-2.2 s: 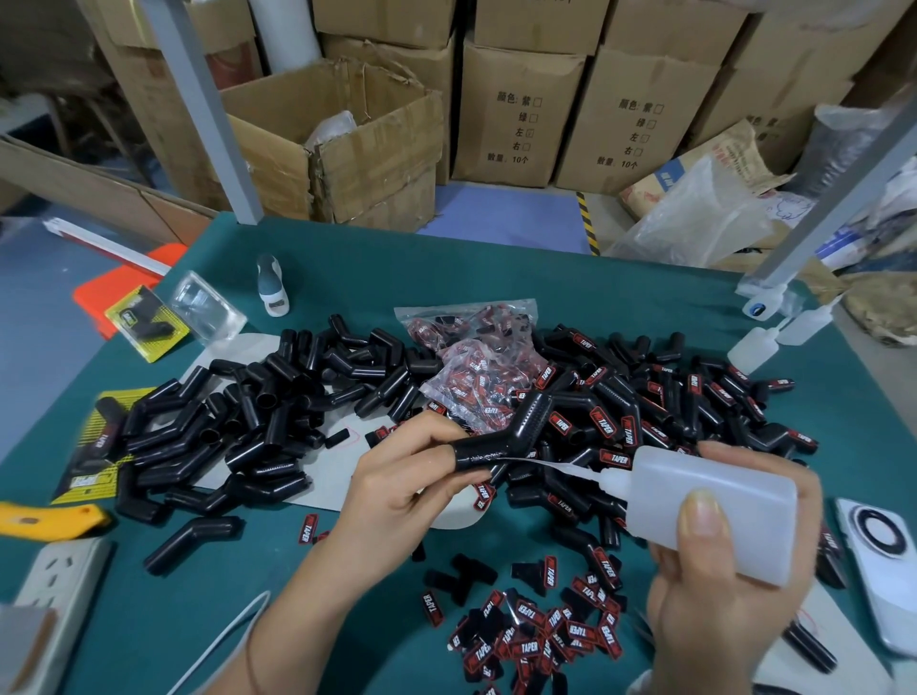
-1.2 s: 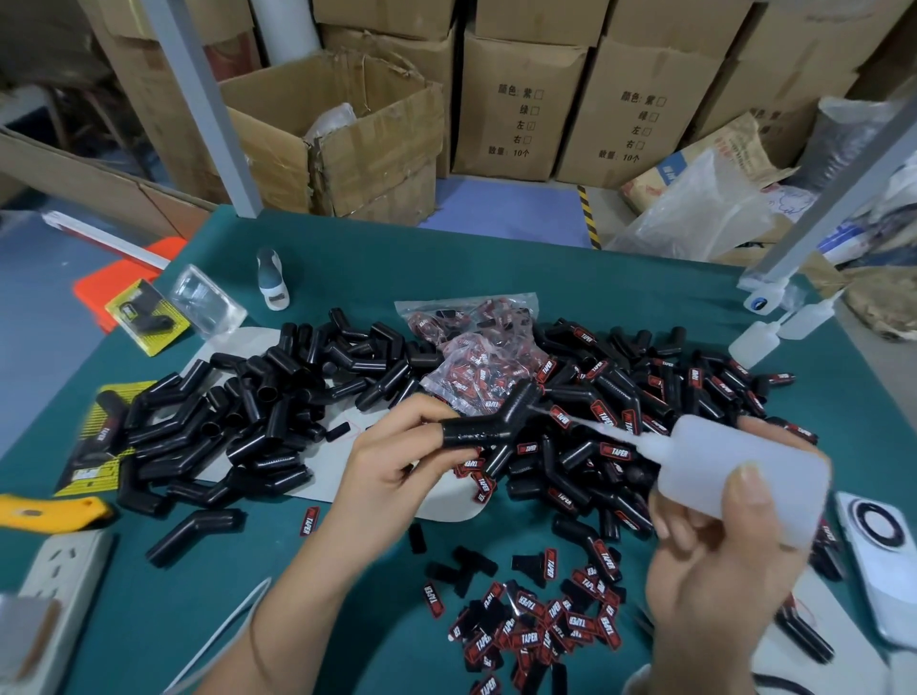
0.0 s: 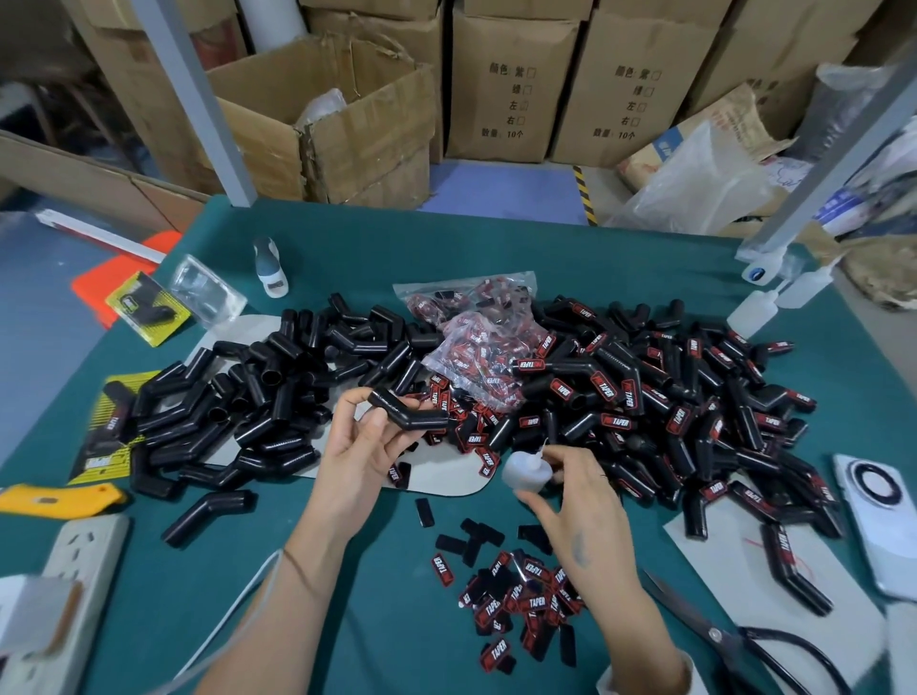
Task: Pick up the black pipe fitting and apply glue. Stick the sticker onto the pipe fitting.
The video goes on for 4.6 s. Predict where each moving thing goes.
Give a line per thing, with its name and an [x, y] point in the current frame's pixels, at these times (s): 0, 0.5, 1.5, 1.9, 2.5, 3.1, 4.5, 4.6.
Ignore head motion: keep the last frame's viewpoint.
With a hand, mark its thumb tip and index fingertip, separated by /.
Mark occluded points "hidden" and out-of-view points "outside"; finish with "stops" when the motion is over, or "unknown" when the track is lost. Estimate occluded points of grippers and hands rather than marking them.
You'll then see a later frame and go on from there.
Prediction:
black angled pipe fitting: [405, 416] [409, 419] [444, 388] [435, 373] [452, 355] [458, 371] stops
red and black TAPER sticker: hidden hidden [497, 390] [518, 376] [548, 359] [543, 369] [485, 406] [484, 406]
left hand: [381, 408]/[386, 397] [386, 405]/[392, 390] [438, 354]/[463, 359] [419, 331]/[453, 346] [429, 361]/[458, 323] [451, 387]/[457, 340] [455, 382]/[437, 285] [455, 382]/[434, 286]
right hand: [519, 494]/[542, 462] [430, 552]/[425, 545] [511, 385]/[515, 383] [536, 374]/[531, 357] [568, 362]/[569, 356] [562, 369]/[563, 359] [489, 408]/[498, 412] [488, 406]/[497, 410]

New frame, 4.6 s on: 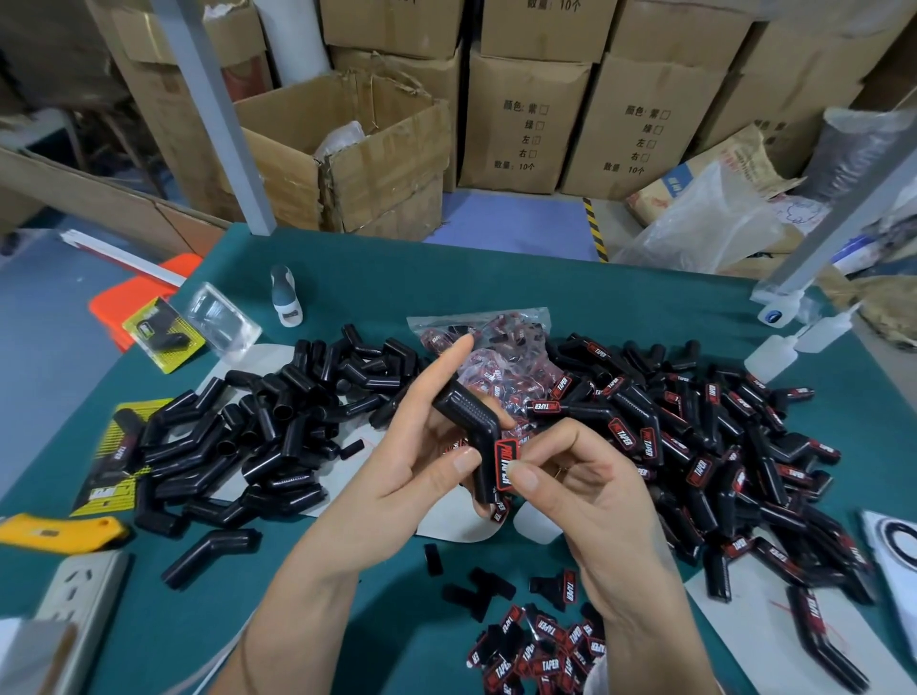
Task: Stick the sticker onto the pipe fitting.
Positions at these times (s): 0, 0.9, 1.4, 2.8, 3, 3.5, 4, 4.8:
black angled pipe fitting: [480, 427] [480, 425] [482, 426] [483, 425] [483, 426] [484, 425] [484, 423] [464, 410]
red and black TAPER sticker: [506, 464] [501, 462] [501, 463] [500, 461] [500, 462] [499, 461] [500, 459] [496, 421]
left hand: [476, 437]/[457, 337] [475, 438]/[460, 339] [477, 439]/[465, 341] [478, 440]/[465, 343] [478, 441]/[467, 344] [480, 441]/[465, 344] [485, 447]/[463, 347] [480, 426]/[450, 356]
right hand: [511, 467]/[518, 468] [506, 460]/[514, 468] [510, 462]/[517, 474] [509, 461]/[517, 472] [508, 462]/[517, 473] [508, 463]/[516, 473] [508, 461]/[517, 472] [516, 453]/[517, 438]

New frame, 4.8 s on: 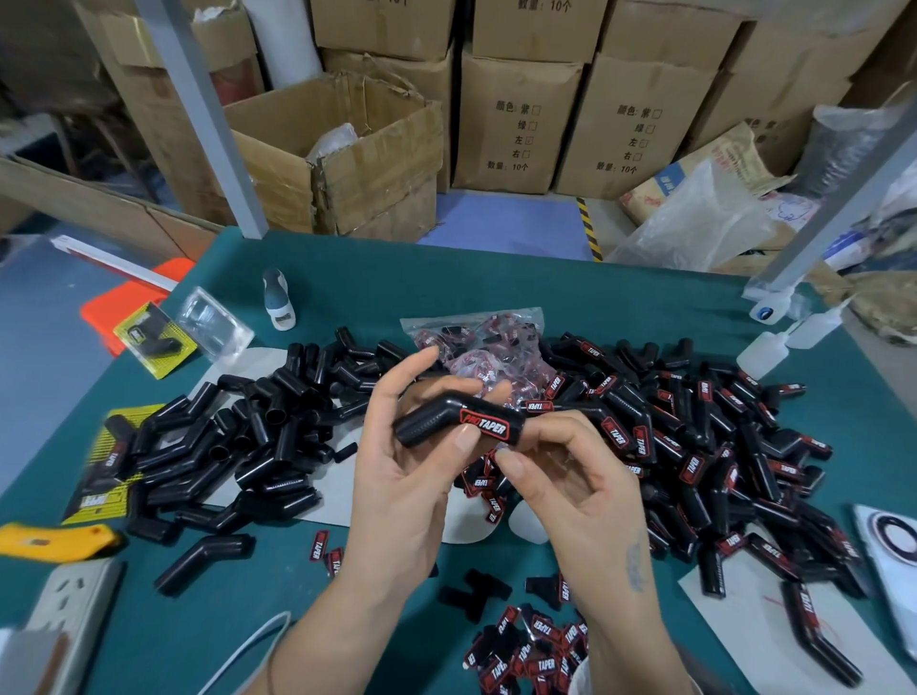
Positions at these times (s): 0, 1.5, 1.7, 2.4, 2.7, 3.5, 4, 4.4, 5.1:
black angled pipe fitting: [454, 411] [477, 426] [483, 430] [478, 427] [477, 426] [478, 439] [479, 439] [478, 443] [472, 432]
red and black TAPER sticker: [486, 423] [510, 437] [516, 440] [508, 436] [507, 436] [510, 451] [511, 454] [510, 458] [505, 443]
left hand: [471, 427]/[440, 358] [487, 436]/[485, 396] [492, 437]/[488, 399] [490, 432]/[487, 394] [489, 437]/[486, 395] [497, 455]/[495, 403] [497, 455]/[498, 404] [492, 458]/[497, 407] [486, 443]/[488, 395]
right hand: [505, 454]/[507, 439] [500, 446]/[500, 428] [513, 444]/[509, 433] [535, 432]/[512, 449] [536, 431]/[508, 441] [522, 451]/[506, 445] [518, 452]/[509, 447] [519, 452]/[509, 448] [506, 447]/[499, 431]

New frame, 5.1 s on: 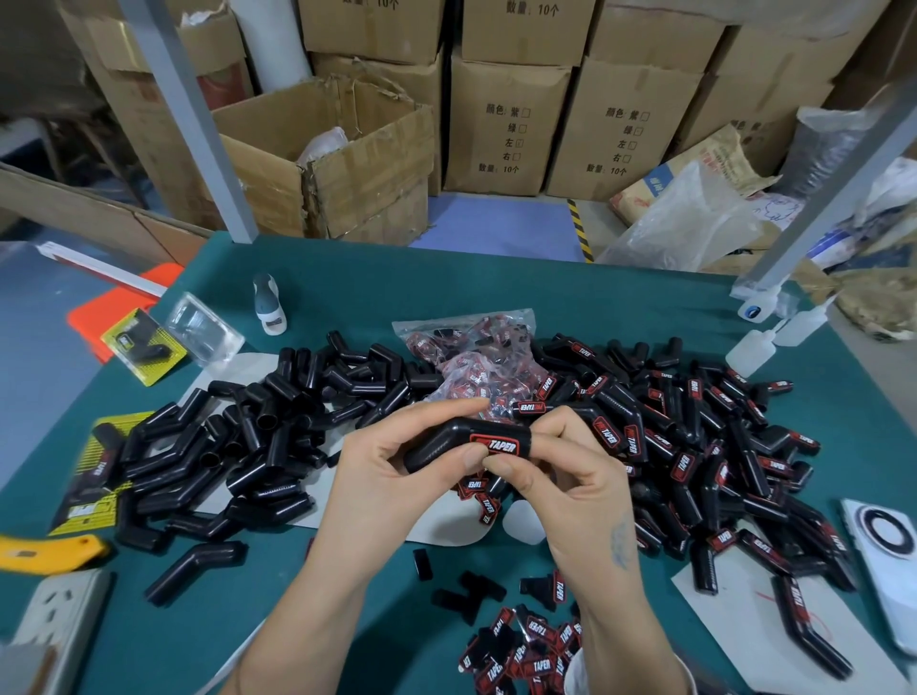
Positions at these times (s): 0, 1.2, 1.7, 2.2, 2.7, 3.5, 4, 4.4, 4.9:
left hand: [477, 444]/[479, 397] [482, 459]/[489, 418] [475, 436]/[466, 417] [472, 443]/[480, 447] [475, 446]/[483, 445] [472, 445]/[486, 432] [472, 445]/[498, 435] [467, 442]/[492, 434] [462, 446]/[488, 425]
right hand: [497, 448]/[489, 432] [498, 450]/[488, 442] [488, 450]/[480, 441] [500, 448]/[485, 445] [507, 447]/[487, 466] [513, 440]/[496, 485] [518, 436]/[501, 485] [513, 441]/[512, 495] [508, 448]/[486, 473]

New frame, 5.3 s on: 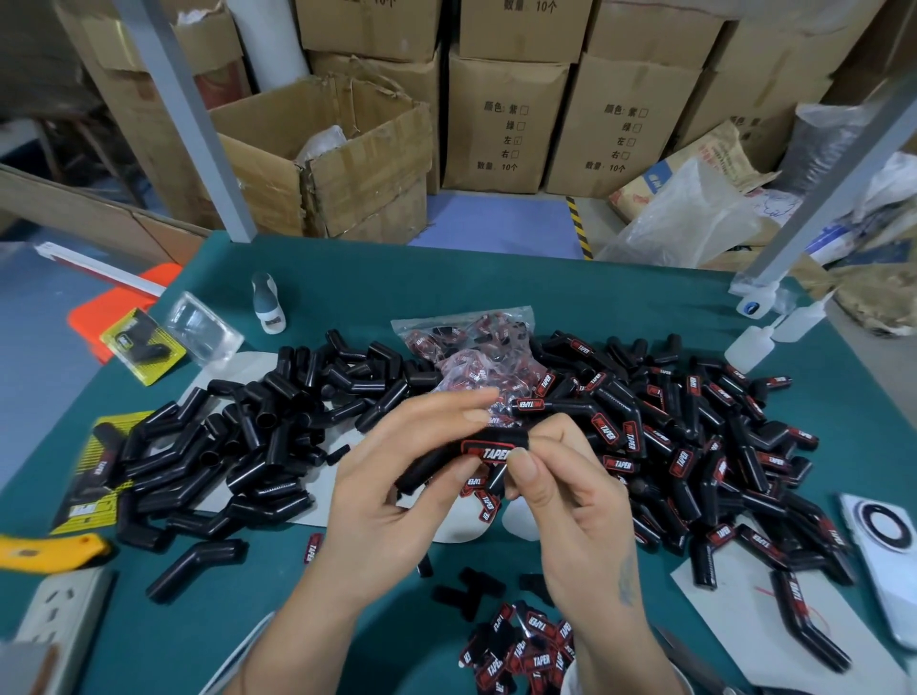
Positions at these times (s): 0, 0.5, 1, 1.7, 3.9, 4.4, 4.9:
black angled pipe fitting: [458, 449] [461, 440] [447, 443] [413, 427] [400, 432] [402, 437] [405, 442]
white glue bottle with long nozzle: [521, 517] [521, 517] [521, 517] [521, 517] [435, 477] stops
left hand: [469, 447]/[481, 407] [468, 445]/[479, 429] [480, 460]/[487, 438] [446, 427]/[452, 413] [433, 417]/[439, 397] unknown
right hand: [517, 442]/[498, 485] [522, 441]/[504, 490] [510, 453]/[496, 506] [526, 544]/[541, 491] [423, 483]/[431, 457] unknown

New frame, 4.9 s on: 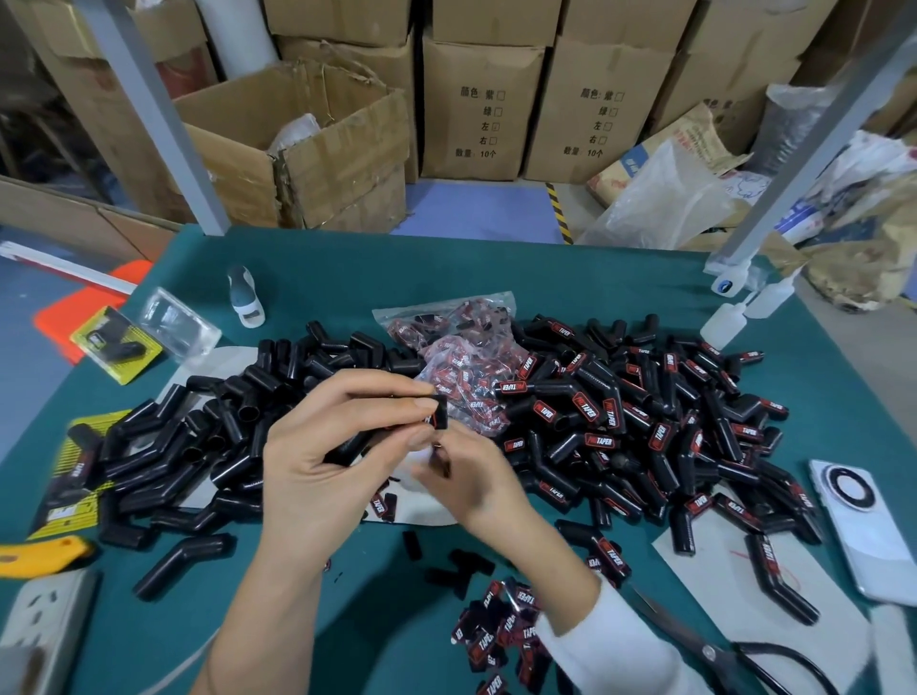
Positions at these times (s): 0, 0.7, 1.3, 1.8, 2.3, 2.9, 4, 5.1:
black angled pipe fitting: [387, 426] [416, 433] [415, 433] [448, 446] [452, 435] [452, 425] [445, 417] [453, 428]
white glue bottle with long nozzle: [417, 457] [503, 501] stops
red and black TAPER sticker: hidden hidden hidden hidden [486, 436] [479, 428] [469, 426] [488, 424]
left hand: [423, 417]/[426, 395] [455, 430]/[460, 412] [454, 435]/[460, 419] [485, 445]/[492, 433] [479, 435]/[489, 421] [473, 432]/[455, 401] [446, 415]/[441, 408] [461, 424]/[484, 408]
right hand: [409, 461]/[410, 447] [542, 505]/[538, 490] [552, 474]/[545, 438] [554, 463]/[542, 419] [548, 474]/[543, 438] [481, 428]/[465, 425] [480, 422]/[480, 452] [482, 440]/[471, 448]

